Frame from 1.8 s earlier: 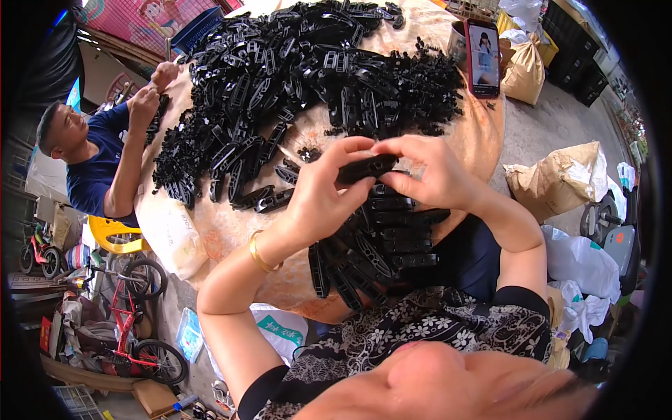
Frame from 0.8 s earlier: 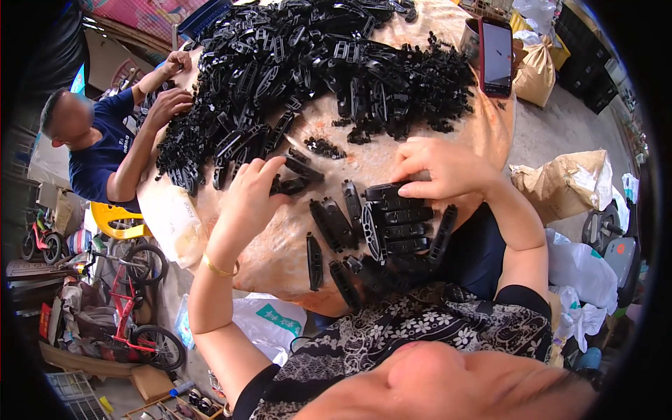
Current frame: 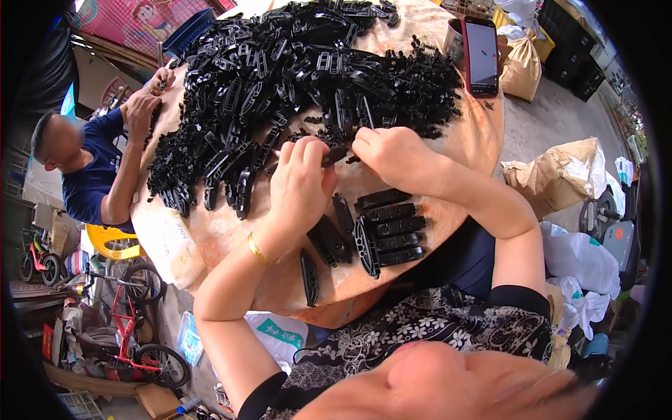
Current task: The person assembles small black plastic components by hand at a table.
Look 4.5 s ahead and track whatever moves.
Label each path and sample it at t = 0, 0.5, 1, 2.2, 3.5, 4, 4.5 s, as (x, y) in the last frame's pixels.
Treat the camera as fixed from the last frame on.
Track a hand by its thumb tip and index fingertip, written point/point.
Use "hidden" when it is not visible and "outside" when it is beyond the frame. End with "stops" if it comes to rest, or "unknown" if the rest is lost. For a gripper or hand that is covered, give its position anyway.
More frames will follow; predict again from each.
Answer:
black oblong plastic shell: (330, 155) (330, 156) (339, 162) (331, 177) (363, 211) stops
black oblong plastic shell: hidden hidden (313, 142) (313, 142) (323, 145) (329, 155) (339, 159)
small black plastic clip: hidden hidden hidden hidden hidden (356, 134) (344, 146)
left hand: (325, 168)/(324, 151) (340, 167)/(330, 135) (345, 166)/(340, 152) (334, 159)/(344, 159) (314, 159)/(324, 137) (329, 161)/(324, 145) (337, 166)/(333, 148)
right hand: (369, 157)/(367, 154) (352, 166)/(351, 151) (359, 156)/(359, 151) (368, 169)/(347, 167) (373, 156)/(372, 154) (366, 139)/(369, 135) (357, 150)/(358, 144)

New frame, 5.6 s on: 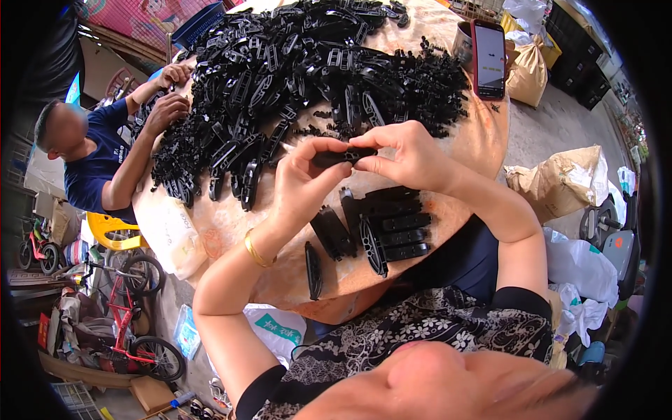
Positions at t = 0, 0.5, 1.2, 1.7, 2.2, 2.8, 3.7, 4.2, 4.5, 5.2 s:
black oblong plastic shell: (343, 156) (369, 209) (373, 214) (373, 214) (373, 214) (373, 214) hidden hidden hidden hidden
black oblong plastic shell: hidden (293, 159) (313, 141) (346, 155) (341, 155) (342, 174) (349, 162) (385, 199) stops
black oblong plastic shell: hidden hidden hidden hidden hidden hidden hidden hidden (278, 133) (306, 135)
left hand: (347, 166)/(343, 147) (375, 221)/(383, 190) (317, 151)/(311, 133) (341, 158)/(337, 138) (347, 162)/(341, 143) (333, 151)/(353, 153) (347, 178)/(350, 149) (355, 186)/(358, 161) (283, 138)/(272, 127) (306, 136)/(297, 124)
right hand: (361, 165)/(354, 145) (374, 152)/(376, 143) (382, 152)/(380, 150) (370, 140)/(364, 133) (367, 159)/(365, 154) (372, 170)/(359, 168) (365, 164)/(355, 145) (368, 156)/(344, 142) (358, 160)/(355, 148) (354, 145)/(346, 139)

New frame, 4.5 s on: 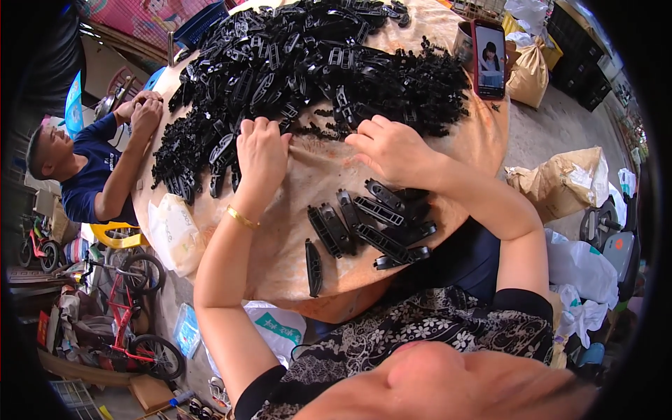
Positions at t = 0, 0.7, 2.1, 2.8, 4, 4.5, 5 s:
black oblong plastic shell: (279, 130) (307, 132) (339, 144) (331, 147) (338, 155) (374, 196) (338, 191)
small black plastic clip: hidden (334, 128) (338, 131) (339, 134) (349, 150) hidden hidden
left hand: (284, 136)/(274, 124) (308, 133)/(299, 121) (335, 150)/(329, 132) (321, 136)/(333, 124) (339, 169)/(341, 144) (367, 206)/(372, 174) (257, 174)/(246, 157)
right hand: (359, 158)/(357, 145) (356, 143)/(348, 137) (353, 136)/(351, 128) (359, 135)/(352, 131) (353, 159)/(344, 139) (357, 118)/(350, 118) (337, 152)/(325, 137)

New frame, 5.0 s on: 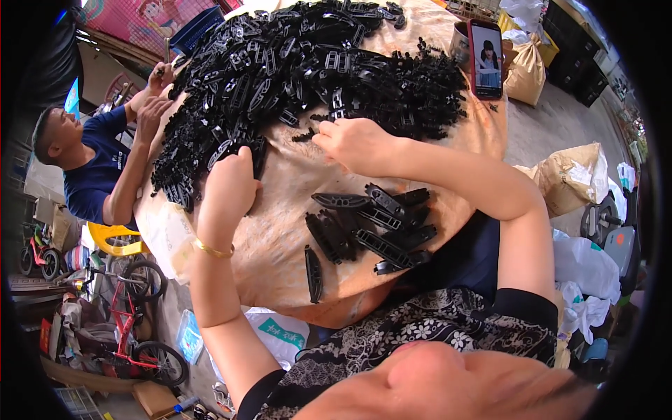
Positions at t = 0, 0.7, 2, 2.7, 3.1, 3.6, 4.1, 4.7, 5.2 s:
black oblong plastic shell: (250, 184) (310, 148) (323, 142) (332, 164) (328, 157) (335, 204) stops
black oblong plastic shell: hidden hidden hidden (302, 133) (302, 133) (302, 133) (312, 138) (326, 150) (326, 153)
left hand: (256, 182)/(244, 164) (319, 154)/(312, 126) (311, 141)/(313, 122) (322, 156)/(331, 152) (327, 170)/(325, 147) (337, 190)/(339, 163) (311, 148)/(305, 135) (323, 158)/(315, 138) (330, 162)/(326, 141)
right hand: (335, 157)/(323, 143) (339, 133)/(328, 124) (346, 132)/(339, 126) (354, 159)/(335, 156) (343, 164)/(332, 142) (348, 154)/(329, 149) (341, 143)/(336, 133) (339, 140)/(336, 129) (336, 149)/(337, 140)

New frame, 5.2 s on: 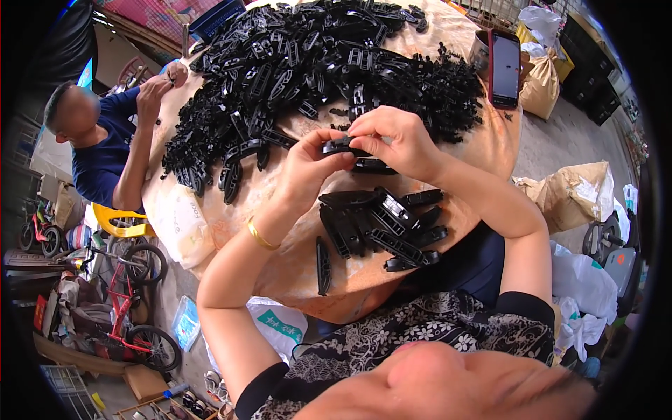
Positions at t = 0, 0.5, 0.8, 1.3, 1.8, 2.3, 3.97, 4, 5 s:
black oblong plastic shell: (344, 147) (340, 140) (336, 145) (341, 160) (348, 153) (376, 195) (383, 190) (383, 190) hidden
black oblong plastic shell: (281, 139) (281, 139) (281, 139) (281, 139) (281, 139) (281, 139) (340, 164) (338, 167) (365, 167)
small black plastic clip: (344, 141) (346, 136) (349, 130) (350, 142) (351, 152) hidden hidden hidden hidden
left hand: (347, 156)/(343, 136) (340, 148)/(336, 128) (327, 131)/(338, 119) (342, 146)/(350, 150) (347, 166)/(348, 146) (377, 199)/(384, 176) (329, 136)/(348, 135) (331, 138)/(349, 138) (364, 186)/(366, 158)
right hand: (355, 143)/(356, 135) (357, 140)/(359, 131) (361, 134)/(364, 124) (363, 155)/(357, 149) (364, 161)/(348, 140) (378, 136)/(372, 134) (365, 156)/(354, 154) (366, 160)/(354, 156) (360, 150)/(353, 140)

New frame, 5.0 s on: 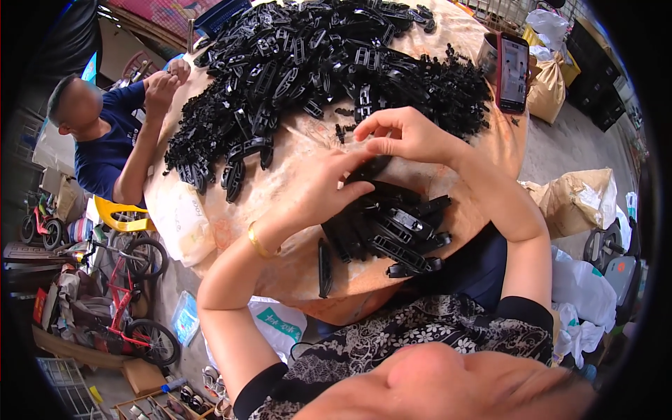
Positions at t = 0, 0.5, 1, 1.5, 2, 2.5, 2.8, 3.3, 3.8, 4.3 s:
black oblong plastic shell: hidden hidden (320, 151) (344, 149) (351, 149) (344, 148) (339, 170) (351, 152) (362, 189) (362, 189)
black oblong plastic shell: hidden hidden hidden (280, 142) (280, 142) (280, 142) (280, 142) (280, 142) (280, 146) (312, 127)
left hand: (368, 187)/(371, 159) (243, 144)/(245, 141) (330, 146)/(320, 131) (352, 159)/(348, 138) (349, 154)/(347, 140) (329, 130)/(347, 122) (341, 141)/(355, 148) (350, 165)/(352, 140) (269, 142)/(286, 129) (320, 138)/(313, 122)
right hand: (365, 151)/(359, 140) (365, 146)/(353, 137) (372, 157)/(369, 144) (362, 149)/(365, 143) (368, 145)/(364, 139) (367, 144)/(360, 141) (372, 164)/(358, 160) (368, 158)/(354, 135) (376, 186)/(368, 176) (361, 147)/(351, 139)

